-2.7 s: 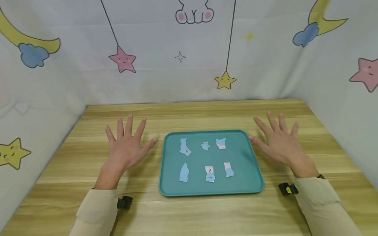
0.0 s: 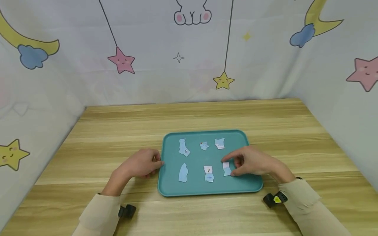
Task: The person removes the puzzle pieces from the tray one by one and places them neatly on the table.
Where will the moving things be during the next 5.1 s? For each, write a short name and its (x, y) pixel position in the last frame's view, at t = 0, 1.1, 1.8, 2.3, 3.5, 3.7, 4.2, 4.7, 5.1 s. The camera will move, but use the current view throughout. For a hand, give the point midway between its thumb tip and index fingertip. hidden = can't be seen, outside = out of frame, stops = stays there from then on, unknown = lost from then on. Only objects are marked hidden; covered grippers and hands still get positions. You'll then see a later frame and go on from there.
small rectangular blue and white puzzle piece: (227, 169) (242, 150) (253, 143) (256, 139) (253, 134) (252, 133) stops
left hand: (158, 164) (155, 163) (156, 164) (157, 160) (156, 153) stops
right hand: (223, 168) (238, 150) (249, 142) (251, 138) (248, 133) (248, 133) (246, 133) (248, 128) (243, 128)

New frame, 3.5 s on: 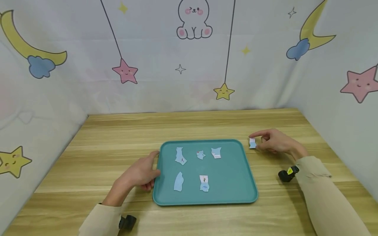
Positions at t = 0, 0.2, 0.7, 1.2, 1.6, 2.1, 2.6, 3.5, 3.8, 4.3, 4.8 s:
right hand: (248, 142) (247, 142) (246, 142) (248, 137) (243, 137) (236, 145) (231, 150) (215, 163) (211, 168) (206, 175) (203, 178)

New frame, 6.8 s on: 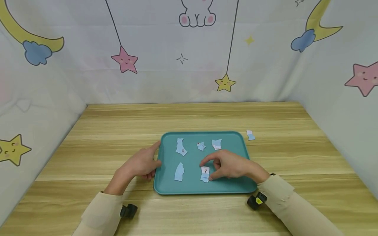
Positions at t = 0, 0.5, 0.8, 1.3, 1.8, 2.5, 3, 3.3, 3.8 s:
blue and white puzzle piece with red mark: (205, 174) (205, 174) (205, 175) (207, 173) (214, 166) (221, 162) (228, 156) (233, 153) (244, 149)
right hand: (201, 172) (201, 175) (200, 174) (203, 172) (209, 165) (216, 160) (224, 155) (229, 152) (239, 148)

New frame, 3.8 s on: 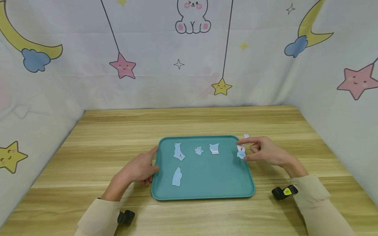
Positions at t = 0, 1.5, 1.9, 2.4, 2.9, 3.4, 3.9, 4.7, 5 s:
blue and white puzzle piece with red mark: (241, 152) (261, 142) (261, 141) (261, 139) stops
right hand: (236, 152) (256, 141) (256, 140) (255, 139) (255, 139) (255, 138) (256, 132) (243, 131) (239, 135)

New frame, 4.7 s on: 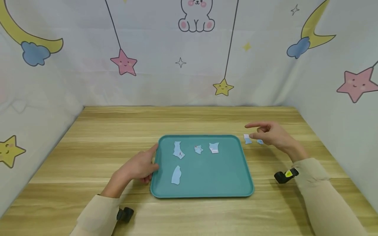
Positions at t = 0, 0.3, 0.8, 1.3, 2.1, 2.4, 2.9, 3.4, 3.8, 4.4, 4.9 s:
right hand: (243, 131) (239, 134) (230, 139) (222, 143) (209, 149) (204, 153) (200, 158) (194, 163) (189, 167) (182, 171) (178, 172)

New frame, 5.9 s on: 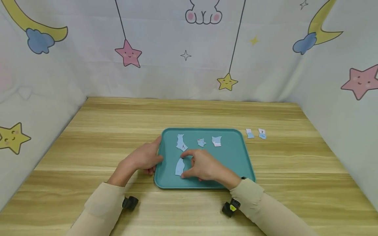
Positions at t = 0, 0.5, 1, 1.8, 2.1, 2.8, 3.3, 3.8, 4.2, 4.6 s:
long plain light blue puzzle piece: (180, 167) (180, 167) (181, 166) (191, 160) (194, 157) (203, 154) (212, 152) (216, 150) stops
right hand: (178, 166) (178, 166) (179, 165) (189, 158) (192, 156) (201, 153) (210, 150) (213, 148) (216, 147) (220, 146)

